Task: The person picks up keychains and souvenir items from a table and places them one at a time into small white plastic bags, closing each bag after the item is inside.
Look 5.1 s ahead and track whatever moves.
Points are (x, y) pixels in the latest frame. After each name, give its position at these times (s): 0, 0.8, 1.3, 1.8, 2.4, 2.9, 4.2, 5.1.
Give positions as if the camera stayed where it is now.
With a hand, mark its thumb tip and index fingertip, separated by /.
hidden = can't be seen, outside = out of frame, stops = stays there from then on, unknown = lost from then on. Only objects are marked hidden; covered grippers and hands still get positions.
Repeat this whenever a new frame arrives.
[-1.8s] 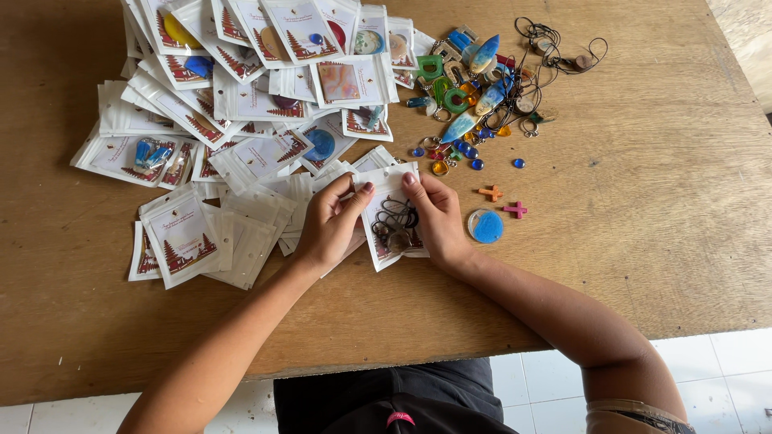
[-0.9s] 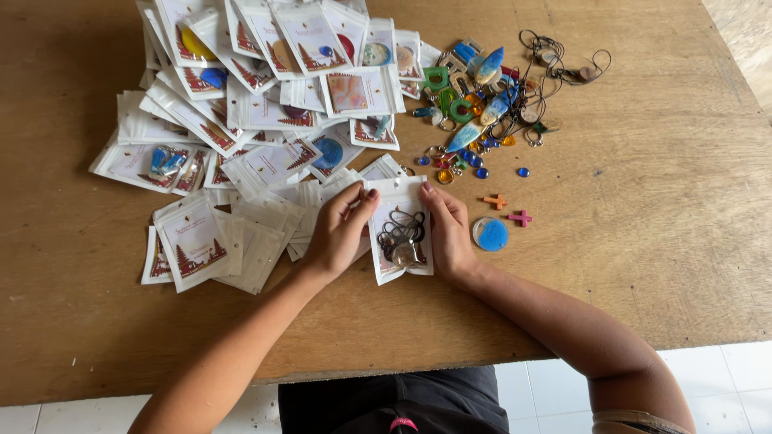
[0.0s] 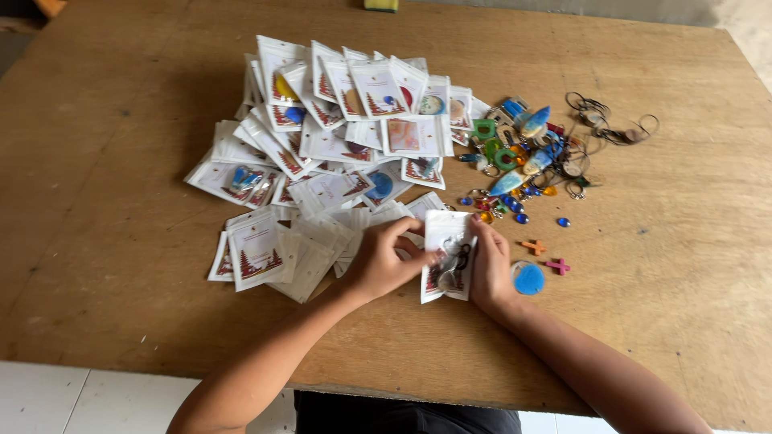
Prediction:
white bag with black-cord necklace: (448, 256) (219, 144) (232, 155) stops
white printed zip bag: hidden (374, 238) (374, 238) (388, 240) (421, 234) (413, 231) (423, 238) (414, 231)
left hand: (432, 245)/(424, 226) (224, 158)/(174, 133) (274, 151)/(229, 124) (387, 274)/(401, 218) (425, 273)/(440, 207) (418, 259)/(428, 203) (431, 264)/(431, 213) (425, 248)/(418, 209)
right hand: (471, 213)/(460, 228) (481, 210)/(458, 211) (475, 212)/(456, 211) (475, 216)/(458, 214) (476, 215)/(458, 214) (444, 228)/(439, 218) (461, 237)/(425, 237) (503, 191)/(498, 183)

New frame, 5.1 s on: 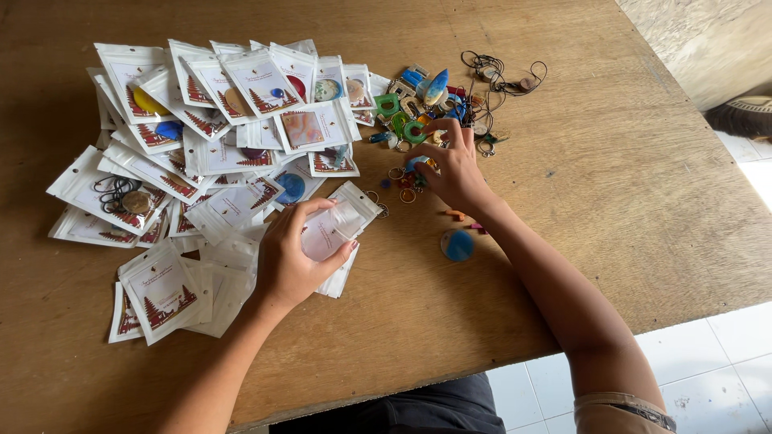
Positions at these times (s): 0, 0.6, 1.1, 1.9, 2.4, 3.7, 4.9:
white printed zip bag: (329, 230) (328, 230) (326, 229) (331, 235) (331, 229) (330, 235) (365, 244)
blue and cream surfboard pendant: (417, 160) (425, 156) (385, 174) (371, 223) (337, 228) (316, 239) (367, 249)
right hand: (416, 165)/(408, 159) (415, 158)/(414, 153) (404, 152)/(410, 142) (379, 219)/(357, 213) (358, 213)/(363, 193) (371, 233)/(338, 217) (360, 219)/(371, 190)

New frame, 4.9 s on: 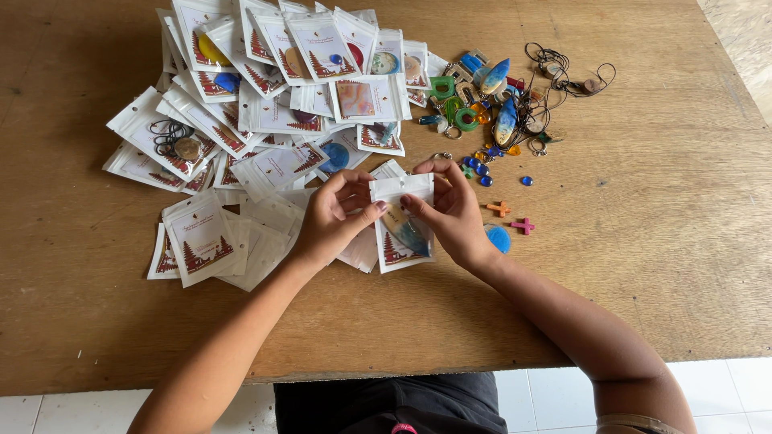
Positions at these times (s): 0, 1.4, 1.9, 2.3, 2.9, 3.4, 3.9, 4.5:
white printed zip bag: (403, 223) (394, 217) (397, 220) (402, 202) (436, 104) (388, 156) (345, 150) (345, 143)
blue and cream surfboard pendant: (404, 229) (394, 224) (397, 228) (404, 208) (436, 108) (393, 158) (355, 144) (349, 144)
left hand: (385, 207)/(373, 179) (369, 188)/(355, 175) (370, 192)/(358, 174) (388, 217)/(380, 193) (410, 257)/(400, 254) (410, 273)/(396, 266) (409, 276)/(397, 267) (413, 286)/(385, 279)
right hand: (404, 197)/(420, 170) (421, 187)/(421, 203) (430, 188)/(427, 204) (439, 177)/(426, 193) (448, 123)/(468, 104) (409, 157)/(409, 144) (352, 152)/(369, 144) (297, 174)/(283, 166)

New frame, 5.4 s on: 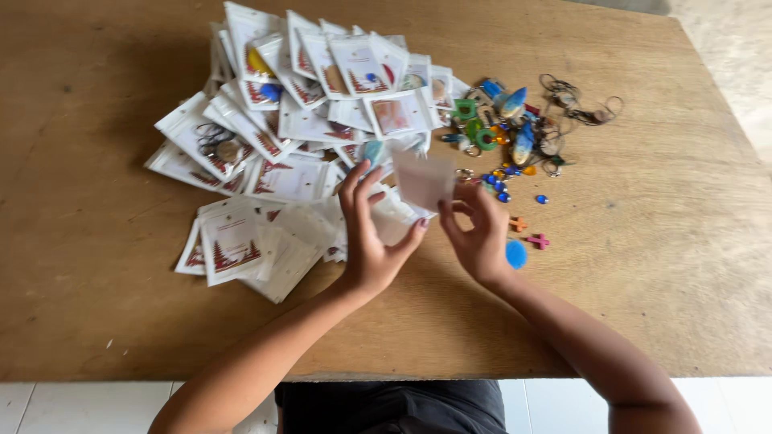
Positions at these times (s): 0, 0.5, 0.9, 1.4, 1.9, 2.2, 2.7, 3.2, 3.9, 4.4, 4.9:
white printed zip bag: (423, 181) (433, 244) (407, 216) (402, 222) (406, 226) (407, 229) (407, 225) (412, 231) (402, 221) (407, 222) (407, 231)
left hand: (426, 223)/(388, 174) (447, 288)/(444, 201) (437, 259)/(412, 172) (409, 249)/(424, 188) (427, 246)/(437, 210) (428, 245)/(429, 218) (427, 248)/(430, 198) (431, 247)/(428, 203) (428, 232)/(417, 193) (428, 234)/(420, 196) (431, 244)/(427, 211)
right hand: (440, 199)/(447, 186) (448, 227)/(440, 223) (460, 219)/(452, 203) (435, 226)/(436, 203) (429, 225)/(436, 208) (436, 224)/(439, 219) (434, 233)/(425, 222) (448, 227)/(420, 228) (486, 189)/(483, 179) (483, 181)/(488, 177) (480, 181)/(485, 178)

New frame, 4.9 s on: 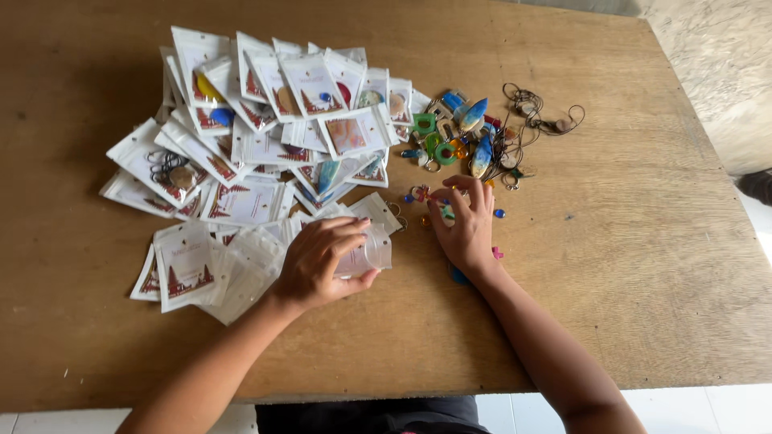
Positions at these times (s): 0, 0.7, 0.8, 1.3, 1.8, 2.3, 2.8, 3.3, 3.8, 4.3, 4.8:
white printed zip bag: (361, 251) (358, 250) (358, 250) (362, 214) (361, 225) (352, 219) (358, 229) (361, 234) (358, 212) (369, 245) (373, 240)
small red cross pendant: (421, 193) (421, 193) (421, 193) (414, 204) (370, 227) (347, 232) (351, 243) (346, 237) (341, 231) (374, 269) (382, 262)
left hand: (377, 267)/(368, 237) (377, 271)/(362, 238) (376, 268)/(361, 237) (375, 232)/(362, 192) (379, 246)/(364, 203) (371, 241)/(352, 194) (376, 250)/(365, 206) (381, 254)/(372, 213) (369, 233)/(342, 179) (365, 223)/(358, 209) (363, 216)/(354, 209)
right hand: (431, 199)/(435, 197) (429, 198)/(431, 195) (430, 199)/(432, 196) (421, 211)/(420, 206) (378, 219)/(379, 212) (370, 214)/(370, 212) (370, 236)/(348, 229) (370, 241)/(355, 236) (385, 211)/(382, 203) (385, 221)/(388, 208) (390, 209)/(389, 227)

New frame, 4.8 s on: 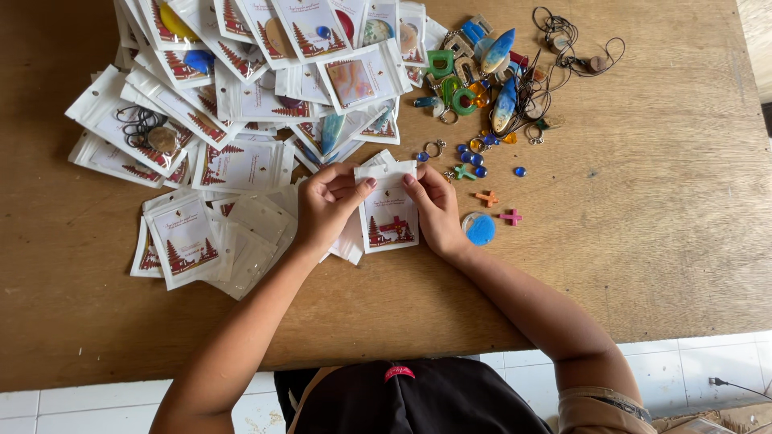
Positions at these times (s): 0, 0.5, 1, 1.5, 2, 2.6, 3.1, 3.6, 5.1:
white printed zip bag: (387, 207) (392, 213) (384, 204) (383, 210) (389, 208) (396, 208) (391, 211) (398, 208) (192, 18)
left hand: (375, 182)/(365, 172) (381, 186)/(373, 177) (366, 176)/(358, 162) (376, 179)/(366, 162) (376, 178)/(367, 157) (369, 179)/(370, 159) (372, 179)/(371, 159) (386, 197)/(371, 157) (214, 60)/(212, 45)
right hand: (406, 175)/(405, 193) (384, 189)/(395, 190) (396, 174)/(400, 188) (397, 177)/(399, 195) (404, 171)/(405, 195) (422, 168)/(419, 199) (394, 180)/(400, 194) (420, 173)/(406, 188) (438, 163)/(412, 169)

